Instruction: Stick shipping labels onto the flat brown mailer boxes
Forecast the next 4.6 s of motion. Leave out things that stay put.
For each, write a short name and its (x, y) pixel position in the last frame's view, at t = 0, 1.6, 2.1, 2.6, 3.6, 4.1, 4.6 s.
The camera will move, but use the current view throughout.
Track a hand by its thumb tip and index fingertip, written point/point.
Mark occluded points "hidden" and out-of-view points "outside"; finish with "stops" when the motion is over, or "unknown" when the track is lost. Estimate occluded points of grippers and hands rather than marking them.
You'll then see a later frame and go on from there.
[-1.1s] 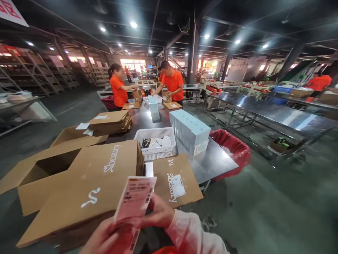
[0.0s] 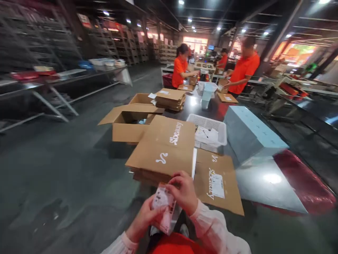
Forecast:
strip of white shipping labels: (163, 208) (136, 153) (144, 161) (153, 169) (163, 180) (156, 171) (151, 164)
flat brown mailer box: (165, 146) (165, 146) (173, 148) (220, 176) (214, 167) stops
left hand: (165, 205)/(167, 200) (130, 162)/(141, 164) unknown
right hand: (168, 184)/(168, 184) (157, 130)/(161, 123) (188, 149)/(193, 148) (234, 179)/(240, 175) (168, 158)/(171, 161) (154, 170)/(156, 153) (193, 159)/(194, 156)

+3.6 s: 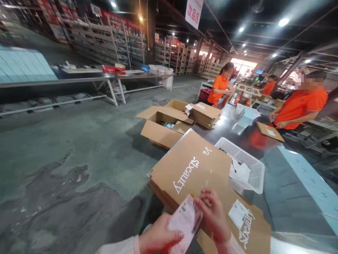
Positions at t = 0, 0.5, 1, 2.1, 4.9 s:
strip of white shipping labels: (183, 224) (177, 204) (173, 190) (205, 227) (201, 225)
flat brown mailer box: (191, 169) (191, 169) (192, 177) hidden hidden
right hand: (196, 196)/(198, 200) (174, 200)/(181, 177) (224, 210)/(222, 201) unknown

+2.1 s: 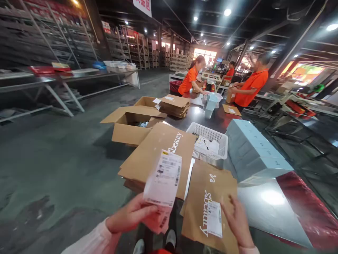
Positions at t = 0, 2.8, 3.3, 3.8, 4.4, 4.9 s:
strip of white shipping labels: (162, 187) (164, 189) (153, 175) (160, 152) (131, 159) (142, 151)
flat brown mailer box: hidden (152, 150) (152, 150) (152, 150) (152, 150) (175, 169)
left hand: (159, 209)/(165, 211) (159, 188)/(163, 183) (151, 154)/(153, 162) (160, 161)/(162, 158) (123, 169)/(138, 164) (144, 143)/(146, 144)

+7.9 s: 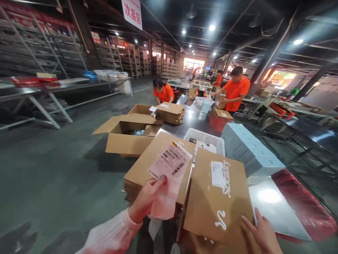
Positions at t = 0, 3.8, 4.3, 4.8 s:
strip of white shipping labels: (169, 173) outside outside outside
left hand: (168, 177)/(170, 183) outside unknown

